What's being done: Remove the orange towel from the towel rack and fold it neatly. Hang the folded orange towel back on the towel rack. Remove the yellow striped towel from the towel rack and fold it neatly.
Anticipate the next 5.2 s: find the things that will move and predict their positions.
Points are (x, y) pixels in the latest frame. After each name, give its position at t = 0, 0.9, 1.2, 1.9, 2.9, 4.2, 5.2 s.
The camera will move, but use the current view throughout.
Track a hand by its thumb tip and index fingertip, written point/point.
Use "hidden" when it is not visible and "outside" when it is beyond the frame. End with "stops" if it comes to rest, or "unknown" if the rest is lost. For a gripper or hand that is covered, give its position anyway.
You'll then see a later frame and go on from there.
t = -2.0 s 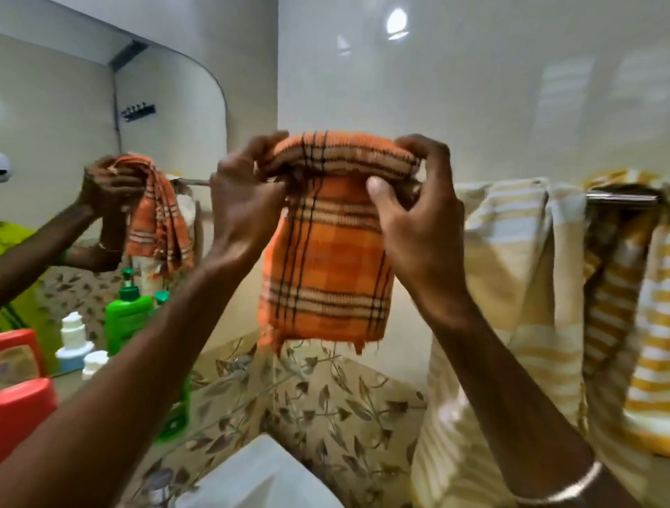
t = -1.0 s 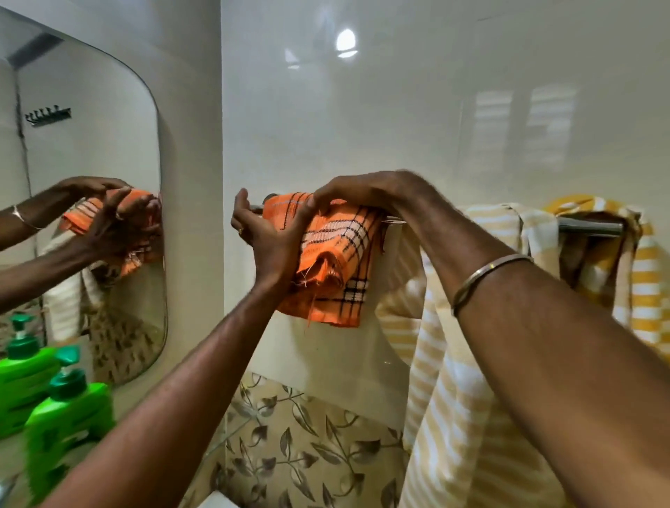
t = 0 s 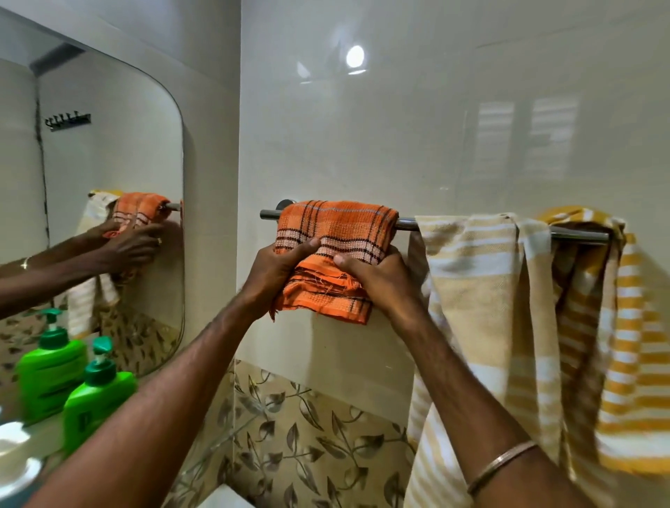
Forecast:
orange plaid towel: (331, 258) (350, 272) stops
yellow and white striped towel: (523, 346) (542, 368) (608, 382) outside hidden hidden hidden
left hand: (317, 245)/(315, 253) (459, 204)/(463, 174) (624, 246)/(604, 172) outside/(659, 185) unknown
right hand: (331, 255)/(355, 253) (611, 253)/(618, 236) outside/(655, 202) outside unknown

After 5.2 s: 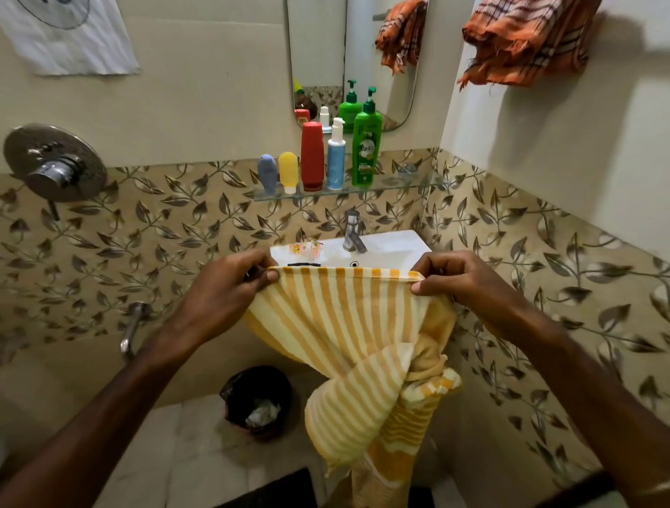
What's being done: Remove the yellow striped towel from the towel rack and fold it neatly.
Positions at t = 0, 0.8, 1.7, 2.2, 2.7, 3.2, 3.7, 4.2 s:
yellow and white striped towel: (366, 361) (374, 369) (352, 389) (351, 395) (339, 414) (354, 448) (392, 438) (407, 404)
left hand: (276, 273)/(281, 274) (284, 266)/(286, 255) (320, 279)/(327, 269) (355, 307)/(355, 305) (319, 298)/(322, 300) (357, 369)/(364, 363) (391, 393)/(393, 395) (396, 356)/(402, 361)
right hand: (413, 287)/(409, 289) (420, 299)/(416, 296) (377, 302)/(376, 300) (356, 309)/(354, 304) (372, 357)/(372, 366) (357, 383)/(354, 383) (392, 396)/(385, 396) (417, 398)/(423, 406)

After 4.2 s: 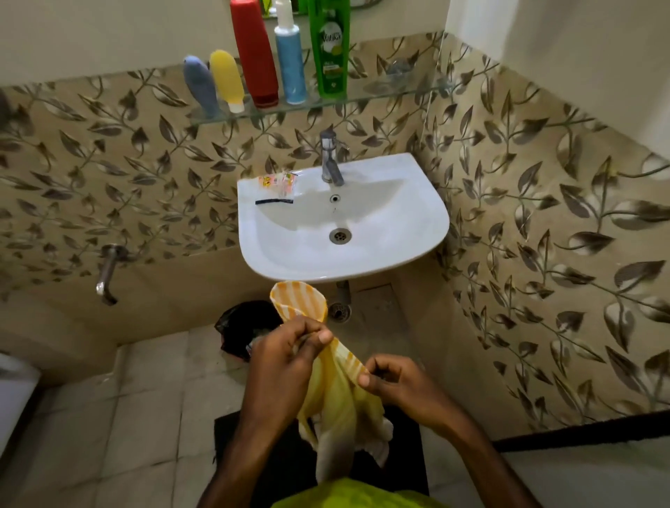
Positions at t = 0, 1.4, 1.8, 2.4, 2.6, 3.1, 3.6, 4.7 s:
yellow and white striped towel: (335, 388) (340, 385) (361, 409) (354, 405) (354, 401) (370, 414) (358, 397) (379, 420)
left hand: (325, 334)/(329, 340) (320, 334)/(323, 341) (358, 369)/(357, 328) (342, 356)/(345, 361) (333, 349)/(335, 358) (369, 381)/(372, 361) (344, 359)/(345, 357) (374, 383)/(372, 380)
right hand: (355, 375)/(361, 384) (368, 364)/(373, 372) (362, 365)/(361, 368) (379, 378)/(379, 383) (379, 373)/(376, 377) (370, 373)/(369, 374) (384, 379)/(386, 386) (388, 393)/(382, 391)

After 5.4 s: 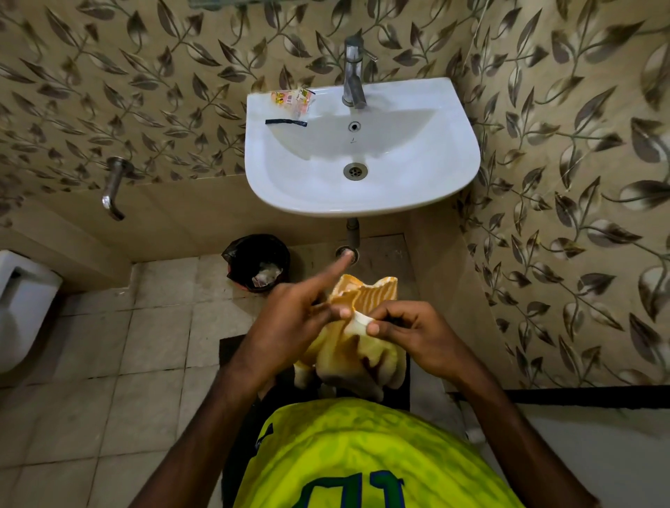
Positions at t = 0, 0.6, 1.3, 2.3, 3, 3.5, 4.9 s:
yellow and white striped towel: (351, 346) (352, 355) (348, 357) (333, 349) (355, 370) (346, 358) (347, 357)
left hand: (350, 312)/(351, 254) (344, 312)/(345, 317) (340, 323)/(357, 280) (303, 300)/(303, 293) (359, 327)/(358, 325) (331, 314)/(331, 312) (324, 307)/(320, 307)
right hand: (366, 325)/(365, 331) (374, 332)/(373, 337) (354, 318)/(352, 323) (373, 325)/(369, 329) (366, 330)/(363, 331) (382, 326)/(378, 327) (373, 328)/(368, 325)

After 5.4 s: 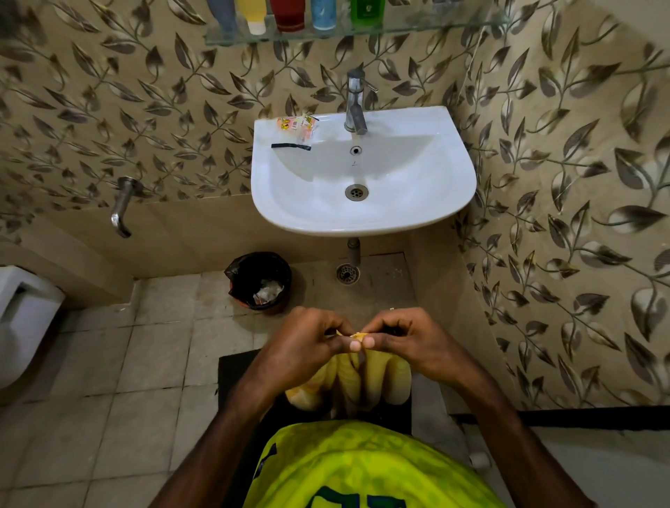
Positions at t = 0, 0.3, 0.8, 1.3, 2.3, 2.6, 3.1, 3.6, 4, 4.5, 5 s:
yellow and white striped towel: (354, 377) (358, 377) (349, 369) (357, 375) (365, 374) (366, 374) (355, 374) (364, 382) (357, 372) (367, 375) (351, 364)
left hand: (360, 345)/(359, 339) (353, 343)/(353, 340) (325, 322)/(321, 321) (360, 346)/(360, 341) (365, 347)/(374, 329) (355, 346)/(355, 344) (337, 332)/(337, 328) (359, 350)/(360, 350) (340, 340)/(341, 340) (369, 349)/(374, 338) (340, 332)/(341, 330)
right hand: (362, 338)/(356, 336) (373, 342)/(369, 339) (373, 343)/(369, 342) (365, 341)/(361, 337) (366, 336)/(365, 336) (377, 341)/(376, 338) (370, 350)/(368, 347) (371, 353)/(368, 347) (384, 345)/(382, 342) (370, 345)/(368, 341) (394, 334)/(390, 331)

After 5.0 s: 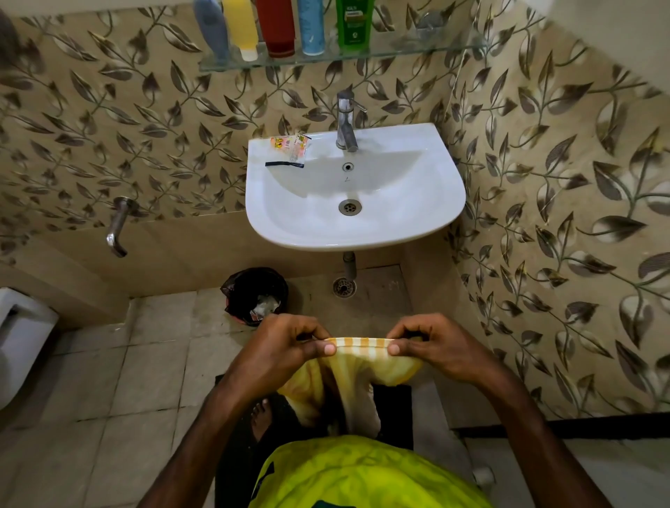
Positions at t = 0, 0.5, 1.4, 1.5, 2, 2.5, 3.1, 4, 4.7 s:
yellow and white striped towel: (345, 379) (340, 373) (377, 388) (382, 389) (373, 388) (365, 371) (389, 354) (377, 351) (358, 339)
left hand: (334, 347)/(335, 345) (330, 328)/(337, 315) (356, 355)/(371, 302) (361, 365)/(376, 296) (362, 351)/(390, 280) (375, 327)/(372, 309) (390, 332)/(364, 316) (365, 302)/(360, 278) (343, 274)/(351, 263)
right hand: (388, 348)/(385, 345) (391, 376)/(368, 355) (363, 351)/(367, 341) (365, 353)/(373, 341) (371, 369)/(367, 342) (370, 332)/(377, 336) (382, 314)/(389, 319) (378, 315)/(381, 310) (372, 315)/(378, 307)

